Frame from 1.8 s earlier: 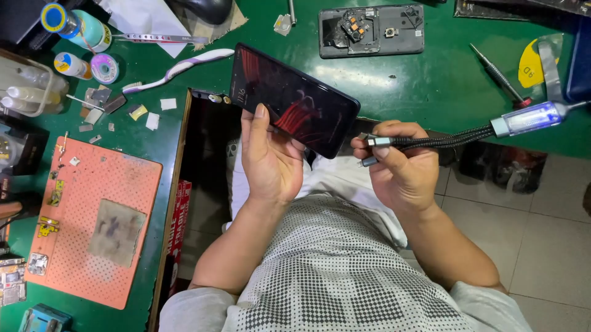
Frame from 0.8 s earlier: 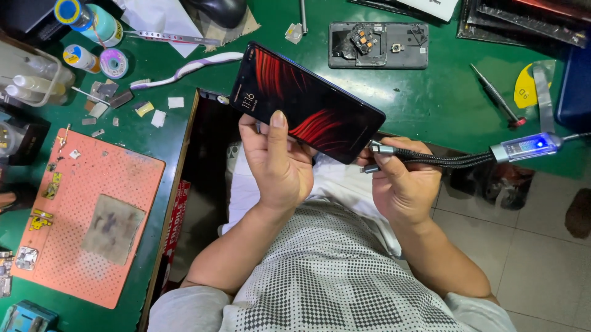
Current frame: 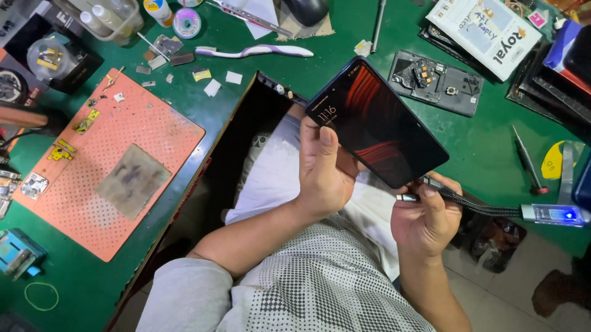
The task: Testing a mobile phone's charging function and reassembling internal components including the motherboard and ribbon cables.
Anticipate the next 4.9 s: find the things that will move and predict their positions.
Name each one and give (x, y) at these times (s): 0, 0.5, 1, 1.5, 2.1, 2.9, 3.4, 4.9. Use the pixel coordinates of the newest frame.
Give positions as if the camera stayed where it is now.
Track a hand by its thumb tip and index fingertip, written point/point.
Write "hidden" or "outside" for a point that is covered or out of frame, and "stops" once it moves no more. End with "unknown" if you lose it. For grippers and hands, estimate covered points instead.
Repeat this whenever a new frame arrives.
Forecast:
blue smartphone: (377, 123) (377, 121) (375, 119) (375, 120) (379, 130) (355, 135) (367, 188) (294, 245)
braided multi-plug charging cable: (485, 209) (487, 210) (481, 213) (481, 219) (485, 249) (541, 269) hidden hidden
left hand: (324, 129)/(332, 121) (327, 130)/(334, 122) (361, 132)/(337, 111) (336, 126)/(333, 114) (368, 137)/(345, 117) (348, 151)/(328, 123) (353, 203)/(343, 177) (283, 248)/(283, 240)
right hand: (425, 189)/(435, 178) (427, 189)/(435, 178) (419, 188)/(430, 180) (413, 192)/(430, 177) (409, 192)/(432, 191) (479, 249)/(490, 242) (401, 238)/(429, 200) (309, 247)/(311, 231)

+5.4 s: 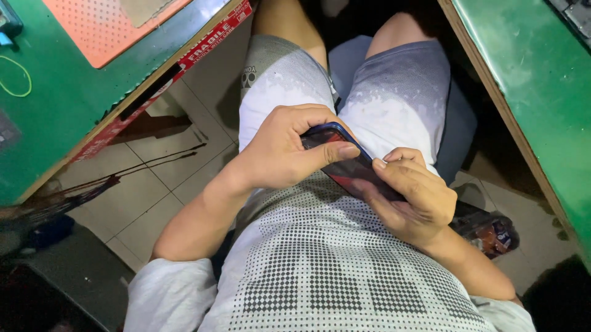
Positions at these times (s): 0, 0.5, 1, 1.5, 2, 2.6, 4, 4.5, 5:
blue smartphone: (351, 164) (352, 164) (359, 157) (355, 151) (355, 147) (356, 147) (345, 162) (403, 106) (408, 111)
phone motherboard: hidden hidden hidden hidden hidden hidden (322, 130) (391, 56) (399, 59)
left hand: (356, 150)/(353, 144) (359, 149)/(354, 147) (372, 133)/(358, 139) (411, 87)/(394, 105) (409, 65)/(387, 106) (421, 71)/(392, 115) (302, 149)/(333, 119) (371, 174)/(377, 134) (399, 174)/(391, 160)
right hand: (354, 181)/(376, 165) (354, 183)/(375, 169) (364, 178)/(391, 153) (387, 163)/(398, 116) (380, 158)/(402, 105) (364, 160)/(403, 103) (353, 223)/(366, 137) (378, 188)/(467, 94) (379, 190)/(480, 106)

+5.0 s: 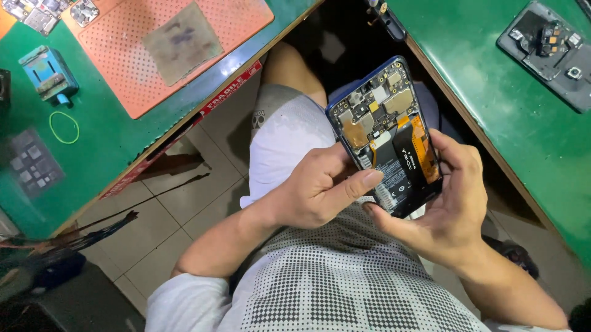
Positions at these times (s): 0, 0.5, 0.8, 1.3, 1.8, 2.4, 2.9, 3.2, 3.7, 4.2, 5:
blue smartphone: (384, 137) (383, 141) (387, 143) (459, 90) outside outside outside outside outside outside outside
phone motherboard: (374, 103) (372, 106) (377, 107) hidden hidden outside outside outside outside outside outside
left hand: (375, 176)/(374, 172) (371, 185)/(382, 169) (371, 179)/(354, 191) (409, 65)/outside unknown
right hand: (372, 206)/(439, 136) (373, 208)/(428, 136) (373, 205)/(440, 140) (520, 200)/(467, 94) unknown

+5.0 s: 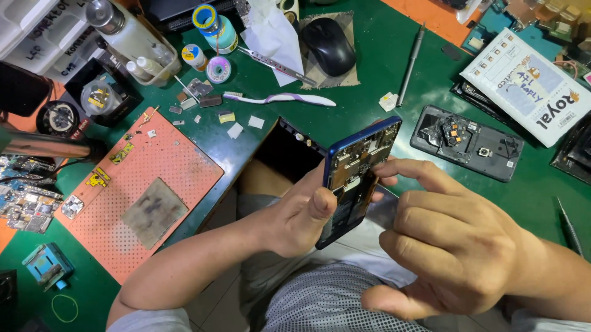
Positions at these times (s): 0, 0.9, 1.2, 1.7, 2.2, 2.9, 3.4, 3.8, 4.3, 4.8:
blue smartphone: (356, 182) (357, 188) (371, 174) (362, 197) (356, 191) (341, 194) (336, 179) (336, 181) (324, 192) (330, 159)
phone motherboard: (361, 157) (364, 160) (375, 168) (373, 168) (375, 173) (363, 194) (332, 202) (329, 204) (487, 144) (548, 108)
left hand: (323, 199)/(382, 162) (327, 197)/(388, 162) (346, 206)/(383, 138) (338, 194)/(389, 154) (335, 182)/(379, 171) (287, 175)/(390, 164) (292, 156)/(311, 174) (295, 151)/(312, 175) (269, 147)/(379, 151) (338, 170)/(343, 124)
right hand: (370, 302)/(392, 252) (369, 331)/(378, 267) (357, 322)/(382, 265) (387, 289)/(400, 247) (384, 302)/(399, 256) (405, 203)/(417, 197) (376, 222)/(389, 214) (374, 222)/(381, 219) (515, 169)/(535, 196) outside

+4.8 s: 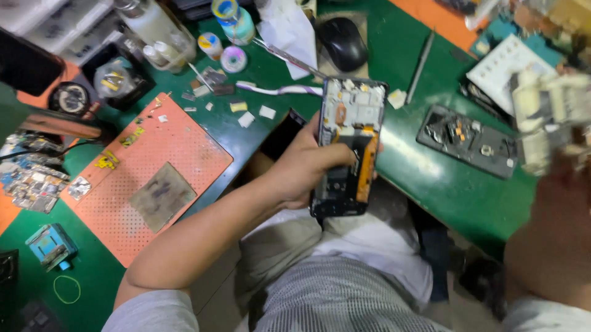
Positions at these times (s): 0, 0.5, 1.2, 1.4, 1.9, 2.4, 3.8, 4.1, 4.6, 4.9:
blue smartphone: (348, 148) (401, 133) (456, 70) (480, 40) (566, 84) (557, 104) hidden hidden hidden hidden
phone motherboard: (549, 115) (493, 201) (488, 206) (486, 205) (491, 205) (468, 193) (431, 176) stops
cardboard drawer with red fragile tape: hidden hidden hidden (377, 162) hidden hidden (174, 284) (181, 298) (183, 301) (189, 298)
folded banknotes: hidden hidden hidden hidden hidden hidden hidden (172, 271) (193, 263) (195, 274)
left hand: (354, 160)/(360, 117) (401, 157)/(384, 107) (439, 105)/(427, 47) (439, 80)/outside (498, 97)/(528, 59) unknown
right hand: (590, 159)/outside (506, 217)/(519, 217) (519, 217)/(528, 211) (518, 217)/(529, 213) (520, 222)/(533, 222) (488, 209)/(495, 208) (250, 240)/(250, 238) (213, 255)/(205, 247) (203, 256)/(211, 242) (203, 264)/(205, 259)

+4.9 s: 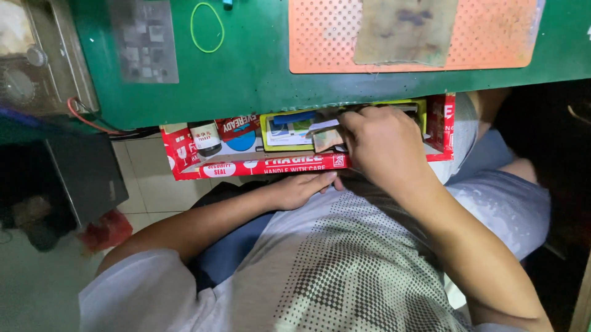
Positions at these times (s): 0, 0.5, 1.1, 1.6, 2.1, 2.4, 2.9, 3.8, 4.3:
cardboard drawer with red fragile tape: (309, 152) (302, 152) (294, 157) (289, 158) (288, 152) (289, 146) (343, 113) (359, 98) (359, 98)
folded banknotes: (327, 135) (254, 137) (254, 137) (254, 137) (254, 137) (254, 137) hidden hidden hidden
thermal paste syringe: hidden hidden hidden hidden hidden (413, 126) outside outside outside
left hand: (329, 174)/(334, 191) (324, 187)/(338, 186) (346, 184)/(356, 183) (355, 187)/(363, 189) (357, 186)/(362, 188) (351, 177)/(354, 179) (356, 138)/(366, 120) outside outside
right hand: (344, 133)/(346, 128) (324, 169)/(319, 136) (385, 126)/(394, 132) (389, 123)/(393, 134) (398, 131)/(397, 146) (413, 149)/(424, 156) outside/(586, 225) outside outside

